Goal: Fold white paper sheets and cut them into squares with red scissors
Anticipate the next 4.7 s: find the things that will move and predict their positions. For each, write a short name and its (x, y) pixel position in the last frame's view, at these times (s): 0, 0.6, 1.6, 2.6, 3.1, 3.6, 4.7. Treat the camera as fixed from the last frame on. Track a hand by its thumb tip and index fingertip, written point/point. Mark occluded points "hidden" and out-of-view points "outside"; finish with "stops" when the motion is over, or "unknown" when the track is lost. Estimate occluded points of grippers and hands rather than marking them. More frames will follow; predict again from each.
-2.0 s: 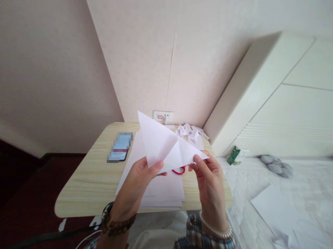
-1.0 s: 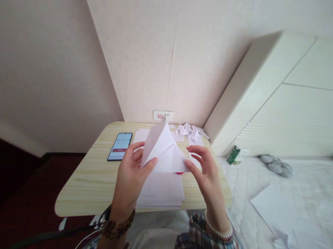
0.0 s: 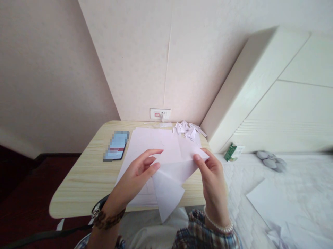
creased white paper sheet: (174, 173) (167, 166) (169, 166) (168, 170) (166, 172) (164, 170) (169, 166)
left hand: (161, 162)/(164, 153) (154, 155)/(153, 150) (153, 161)/(150, 152) (152, 159)/(152, 154) (154, 160)/(150, 153) (154, 165)/(154, 152) (159, 166)/(158, 153)
right hand: (193, 153)/(190, 155) (182, 160)/(178, 156) (182, 160)/(183, 165) (182, 160)/(183, 157) (179, 164)/(179, 154) (181, 165)/(182, 152) (180, 162)/(180, 164)

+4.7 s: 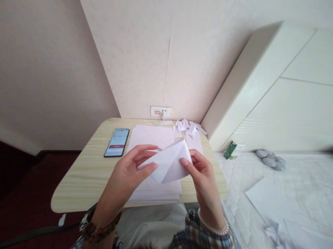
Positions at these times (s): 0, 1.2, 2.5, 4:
creased white paper sheet: (169, 163) (174, 174) (169, 177) (159, 176)
left hand: (159, 162)/(157, 150) (163, 162)/(169, 164) (155, 156)/(153, 172) (144, 153)/(150, 157)
right hand: (180, 159)/(179, 160) (179, 160)/(181, 158) (179, 163)/(178, 160) (176, 157)/(174, 165)

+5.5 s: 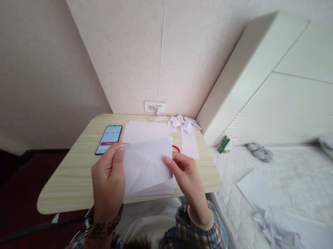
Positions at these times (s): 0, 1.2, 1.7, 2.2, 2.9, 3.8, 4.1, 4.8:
creased white paper sheet: (148, 164) (152, 157) (151, 154) (150, 159) (158, 172) (154, 166) (149, 158) (143, 154)
left hand: (124, 147)/(133, 145) (130, 146)/(135, 145) (123, 142)/(132, 136) (147, 155)/(139, 146) (156, 162)/(153, 153) (151, 167)/(150, 156) (146, 161)/(143, 152) (135, 155)/(130, 146)
right hand: (165, 157)/(167, 171) (178, 152)/(176, 143) (168, 159)/(155, 154) (161, 164)/(157, 167) (171, 158)/(169, 162) (181, 150)/(178, 160) (195, 147)/(176, 150) (168, 159)/(172, 168)

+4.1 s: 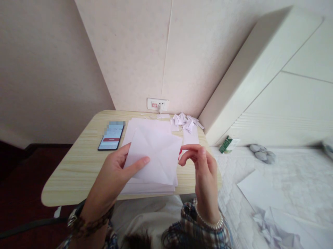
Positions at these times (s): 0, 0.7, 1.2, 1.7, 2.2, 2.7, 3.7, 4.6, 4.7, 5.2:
creased white paper sheet: (154, 155) (148, 151) (151, 160) (148, 148) (142, 147) (136, 144) (127, 142) (122, 138) stops
red-handled scissors: (181, 147) (181, 147) (181, 147) (176, 149) (172, 150) (182, 147) (183, 157) (163, 179) (164, 178) (164, 176)
left hand: (152, 158)/(148, 149) (141, 152)/(136, 142) (144, 150)/(140, 137) (151, 151)/(147, 147) (145, 150)/(141, 145) (139, 148)/(134, 142) (133, 143)/(128, 139) (128, 139)/(121, 135) stops
right hand: (201, 146)/(182, 148) (174, 157)/(178, 167) (167, 156)/(171, 163) (172, 152)/(169, 150) (171, 153)/(170, 151) (171, 154)/(170, 154) (173, 156)/(175, 170) (154, 176)/(159, 188) (156, 177)/(159, 188) (158, 173)/(161, 187)

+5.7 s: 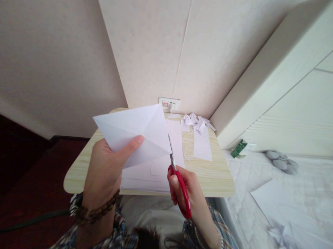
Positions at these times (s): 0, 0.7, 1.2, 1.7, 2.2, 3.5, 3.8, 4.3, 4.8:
creased white paper sheet: (137, 133) (137, 137) (145, 143) (145, 143) (149, 148) (150, 149) (148, 142) (155, 136) (162, 148)
red-handled scissors: (175, 174) (177, 175) (180, 167) (179, 167) (181, 165) (179, 151) (177, 152) (181, 158) (187, 173)
left hand: (144, 136)/(136, 129) (145, 137)/(137, 128) (150, 143)/(145, 138) (150, 142)/(145, 137) (153, 147)/(147, 141) (153, 149)/(149, 144) (151, 142)/(147, 137) (155, 140)/(155, 135) (162, 151)/(159, 141)
right hand: (169, 171)/(171, 188) (173, 177)/(175, 190) (168, 164)/(175, 180) (168, 162)/(174, 183) (171, 161)/(175, 177) (172, 149)/(175, 162) (180, 159)/(178, 150) (186, 148)/(180, 147) (182, 151)/(184, 148)

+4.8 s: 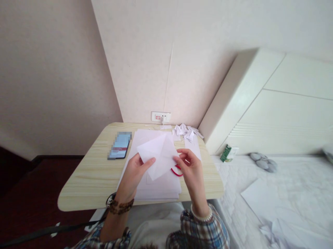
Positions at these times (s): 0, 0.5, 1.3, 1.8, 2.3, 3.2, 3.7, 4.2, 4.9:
creased white paper sheet: (158, 155) (159, 171) (164, 161) (160, 161) (164, 169) stops
left hand: (158, 157)/(155, 149) (146, 175)/(145, 165) (149, 172)/(146, 172) (149, 169)/(148, 166) (155, 171)/(153, 167) (150, 168)/(152, 166) (149, 168)/(148, 168) (148, 168)/(148, 170) (143, 166)/(146, 168)
right hand: (174, 156)/(176, 153) (181, 165)/(184, 167) (188, 158)/(187, 157) (174, 174)/(172, 166) (178, 174)/(175, 165) (180, 174)/(181, 167) (181, 174)/(182, 166) (183, 175)/(184, 167) (177, 179)/(180, 167)

